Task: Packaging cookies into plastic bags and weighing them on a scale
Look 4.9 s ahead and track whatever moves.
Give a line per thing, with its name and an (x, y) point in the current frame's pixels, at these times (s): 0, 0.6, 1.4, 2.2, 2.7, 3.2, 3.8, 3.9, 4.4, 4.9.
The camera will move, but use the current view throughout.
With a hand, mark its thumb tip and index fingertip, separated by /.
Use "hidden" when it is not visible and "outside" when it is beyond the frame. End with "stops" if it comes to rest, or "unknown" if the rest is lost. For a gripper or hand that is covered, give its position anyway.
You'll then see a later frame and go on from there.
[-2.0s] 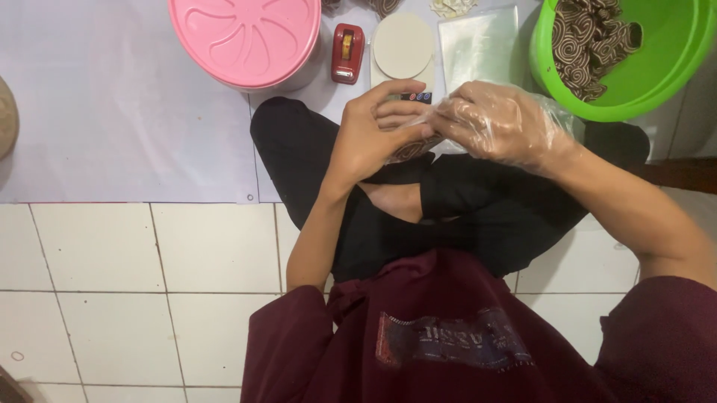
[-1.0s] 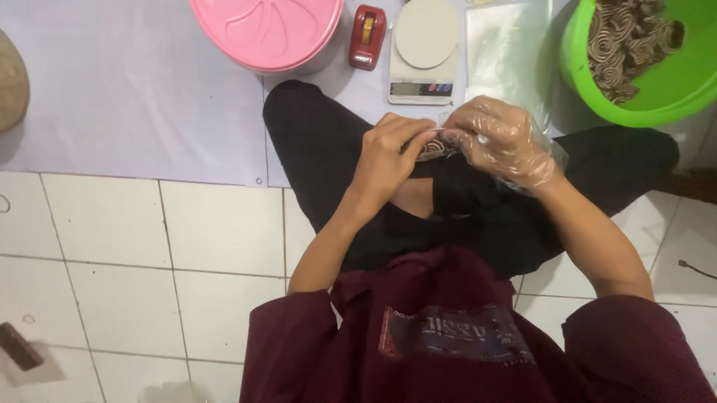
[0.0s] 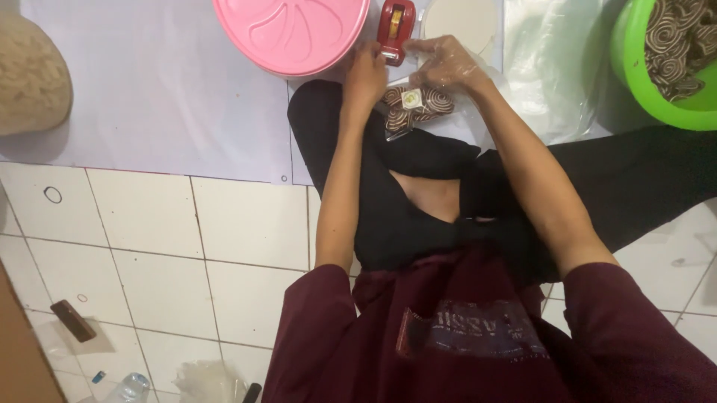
sticker-labeled bag of spiral cookies: (416, 106) (413, 108) (413, 106) (428, 116) (426, 121) (426, 120) (426, 131) (428, 132) (432, 131) (439, 141)
left hand: (380, 60)/(381, 50) (387, 42)/(391, 50) (373, 76)/(374, 78) (418, 105)/(415, 103) (417, 103)/(412, 104) (424, 100)/(409, 123) (429, 116)/(414, 99) (430, 116)/(414, 103) (437, 118)/(426, 114) (445, 131)/(433, 127)
right hand: (416, 85)/(407, 45) (411, 92)/(395, 48) (412, 90)/(394, 48) (428, 92)/(427, 78) (426, 100)/(424, 89) (436, 103)/(430, 93) (436, 109)/(452, 85) (436, 109)/(459, 96) (440, 115)/(441, 96) (451, 131)/(443, 123)

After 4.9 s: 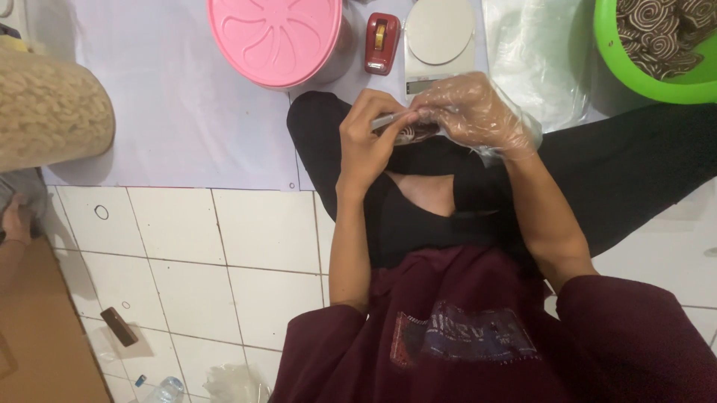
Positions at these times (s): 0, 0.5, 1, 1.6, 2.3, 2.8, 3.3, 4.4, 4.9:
sticker-labeled bag of spiral cookies: (412, 128) (413, 129) (417, 132) (416, 127) outside outside outside outside outside
left hand: (416, 117)/(403, 115) (412, 122)/(408, 105) (420, 129)/(413, 93) (416, 123)/(409, 107) (372, 99)/(361, 80) (374, 93)/(369, 82) (374, 94)/(370, 84) (380, 105)/(374, 95) (509, 113)/(510, 87)
right hand: (425, 117)/(414, 110) (426, 109)/(423, 106) (428, 114)/(423, 107) (447, 106)/(437, 77) (453, 18)/outside unknown

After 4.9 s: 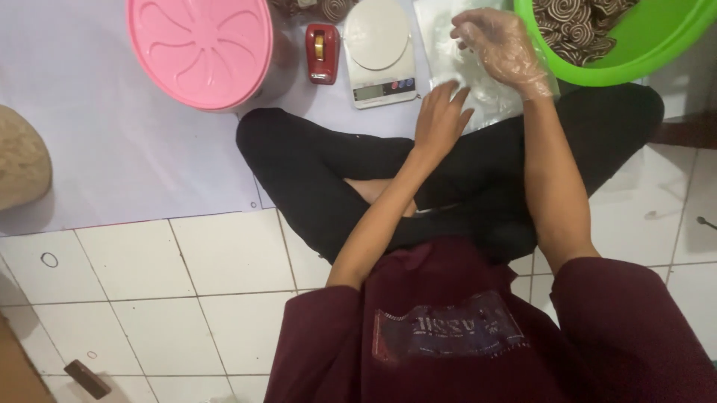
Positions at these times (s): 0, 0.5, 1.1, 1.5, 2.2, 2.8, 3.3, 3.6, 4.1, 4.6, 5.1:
clear plastic bag: (465, 63) (469, 64) (411, 57) (391, 52) (403, 88) (419, 85) (460, 91) (433, 113) (421, 115) (428, 106) (448, 66)
left hand: (467, 113)/(465, 88) (472, 104)/(473, 89) (395, 73)/(416, 65) (375, 81)/(398, 75) (388, 90)/(390, 84) (400, 108)/(364, 94) (440, 120)/(415, 69) (393, 99)/(398, 88) (396, 97)/(383, 111) (423, 108)/(395, 100) (436, 105)/(413, 87)
right hand: (463, 32)/(456, 23) (487, 16)/(478, 8) outside (450, 64)/(445, 54) (454, 67)/(457, 57) (451, 90)/(449, 76) (435, 95)/(420, 80) (433, 85)/(427, 70) (426, 98)/(421, 85) (420, 87)/(415, 75) (423, 110)/(416, 87)

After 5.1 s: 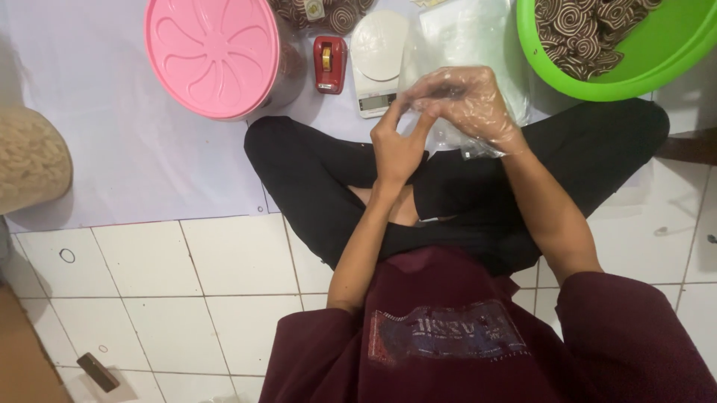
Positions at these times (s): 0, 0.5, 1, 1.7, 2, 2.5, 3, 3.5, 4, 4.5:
clear plastic bag: (439, 73) (405, 75) (427, 74) (372, 100) (377, 103) (371, 112) stops
left hand: (436, 112)/(414, 95) (406, 116)/(401, 117) (414, 109)/(412, 110) (366, 148)/(377, 81) (372, 130)/(392, 104) (341, 126)/(361, 92) (339, 125)/(353, 88) (335, 123)/(357, 87) (336, 118)/(364, 84) (332, 116)/(363, 83)
right hand: (422, 117)/(415, 94) (440, 77)/(448, 63) (427, 121)/(408, 99) (380, 158)/(377, 113) (374, 149)/(380, 91) (401, 163)/(382, 129) (610, 28)/(649, 9) (591, 32)/outside (581, 50)/(601, 29) (590, 45)/(607, 9)

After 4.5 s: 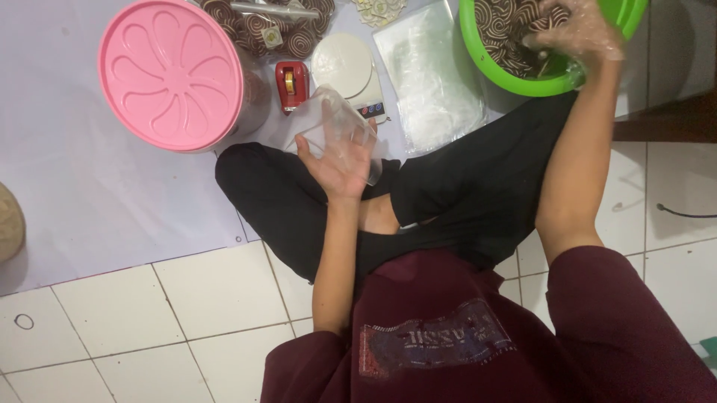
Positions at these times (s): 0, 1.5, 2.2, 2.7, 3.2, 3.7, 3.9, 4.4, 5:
clear plastic bag: (334, 132) (367, 124) (367, 127) (365, 123) (370, 129) (372, 128) (373, 129) (368, 128) (365, 125)
handful of spiral cookies: (549, 19) (406, 139) (361, 131) (355, 110) stops
handful of spiral cookies: hidden hidden hidden hidden hidden hidden (534, 47) (558, 34) (575, 34)
left hand: (298, 138)/(325, 102) (351, 144)/(343, 94) (343, 137)/(337, 95) (346, 152)/(357, 98) (337, 152)/(355, 99) (339, 151)/(358, 101) (340, 150)/(360, 101) (334, 149)/(352, 101) (330, 136)/(350, 102)
right hand: (530, 47)/(540, 15) (394, 161)/(392, 113) (379, 163)/(379, 122) (404, 169)/(380, 132) (519, 84)/(532, 41) (527, 70)/(529, 34) (529, 70)/(524, 38) (559, 44)/(579, 13) (580, 24)/(595, 9)

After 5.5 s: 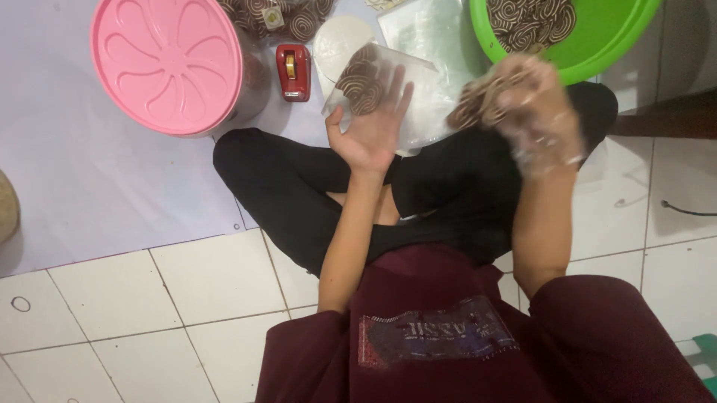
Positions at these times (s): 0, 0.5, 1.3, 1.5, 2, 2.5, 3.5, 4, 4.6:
clear plastic bag: (379, 95) (380, 98) (400, 98) (413, 104) (416, 108) (411, 109) (394, 100) (398, 121) (391, 104)
handful of spiral cookies: (361, 82) (356, 82) (368, 71) (388, 64) (402, 71) (395, 69) (369, 66) (389, 85) hidden
handful of spiral cookies: (479, 103) (447, 111) (407, 129) (404, 135) (400, 122) (392, 110) (368, 100) (370, 112) hidden
left hand: (341, 109)/(364, 67) (338, 115)/(359, 67) (363, 126)/(365, 72) (371, 125)/(388, 99) (383, 117)/(405, 102) (336, 96)/(384, 78) (367, 137)/(359, 70) (371, 107)/(384, 89) (356, 124)/(334, 100)
right hand: (505, 105)/(500, 82) (463, 110)/(467, 89) (398, 139)/(405, 130) (391, 144)/(401, 121) (376, 142)/(387, 111) (396, 130)/(403, 105) (405, 139)/(417, 81) (459, 96)/(456, 64) (405, 114)/(406, 94)

